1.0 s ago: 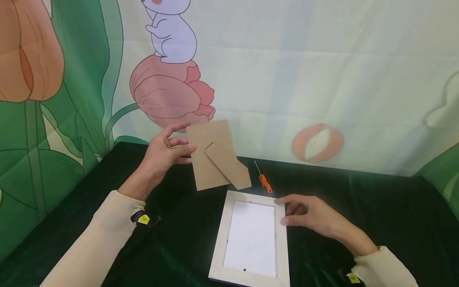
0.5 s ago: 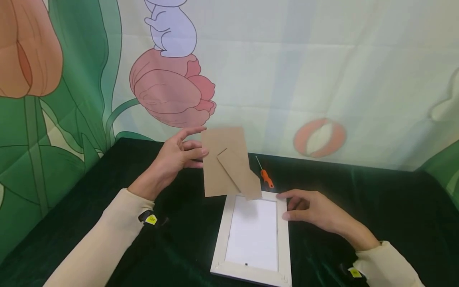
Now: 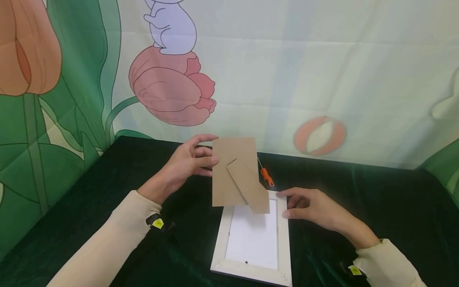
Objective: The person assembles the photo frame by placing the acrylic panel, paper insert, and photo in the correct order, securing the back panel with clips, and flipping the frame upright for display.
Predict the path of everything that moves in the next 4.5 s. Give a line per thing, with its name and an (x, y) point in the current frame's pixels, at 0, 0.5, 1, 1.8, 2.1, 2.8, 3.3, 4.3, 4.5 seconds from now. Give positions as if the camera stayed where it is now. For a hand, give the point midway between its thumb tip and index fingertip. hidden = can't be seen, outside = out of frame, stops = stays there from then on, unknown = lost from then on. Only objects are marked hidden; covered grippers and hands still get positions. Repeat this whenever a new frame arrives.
brown cardboard back panel with stand: (235, 171) (244, 184) (251, 196) (255, 200) (255, 201) (254, 206) (255, 208) (254, 218) (253, 219)
left hand: (218, 148) (227, 158) (235, 168) (239, 170) (239, 171) (239, 176) (241, 178) (240, 187) (240, 188)

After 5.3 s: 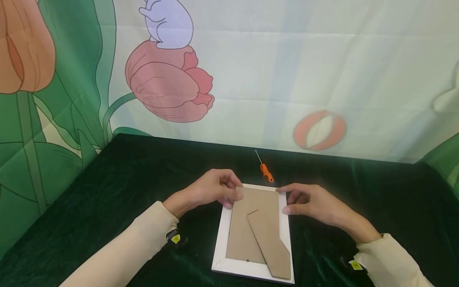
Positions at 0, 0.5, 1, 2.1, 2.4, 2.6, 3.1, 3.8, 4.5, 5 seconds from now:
left hand: (242, 189) (242, 190) (240, 191) (242, 191) (241, 197) (241, 199) (242, 201) (242, 200) (242, 202) (243, 198)

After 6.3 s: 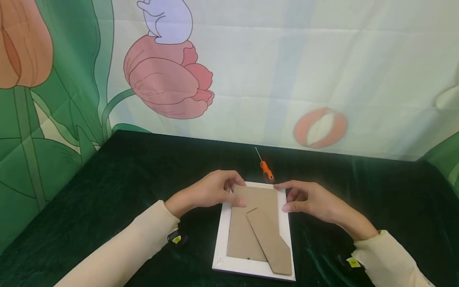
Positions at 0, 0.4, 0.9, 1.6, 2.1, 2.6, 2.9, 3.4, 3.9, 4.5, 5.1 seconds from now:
left hand: (245, 190) (245, 190) (245, 190) (244, 192) (245, 193) (245, 194) (244, 196) (244, 196) (238, 184) stops

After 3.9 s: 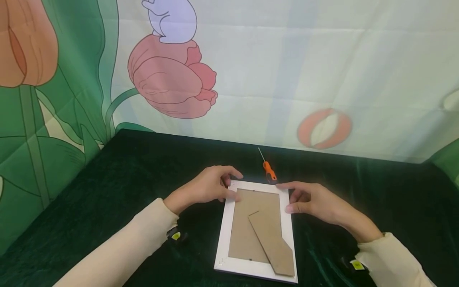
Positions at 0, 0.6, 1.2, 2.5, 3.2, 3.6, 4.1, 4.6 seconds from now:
right hand: (277, 194) (276, 194) (277, 193) (277, 192) (270, 159) (266, 163) (264, 167) (266, 167)

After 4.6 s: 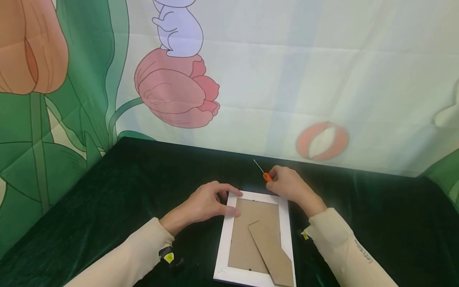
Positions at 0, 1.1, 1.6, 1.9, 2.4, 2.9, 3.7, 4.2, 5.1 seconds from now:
small orange-handled screwdriver: (266, 175) (263, 174) (272, 179) (281, 189) (296, 201) (309, 216) (316, 232) stops
right hand: (265, 178) (263, 174) (270, 180) (280, 188) (291, 200) (305, 213) (311, 224) stops

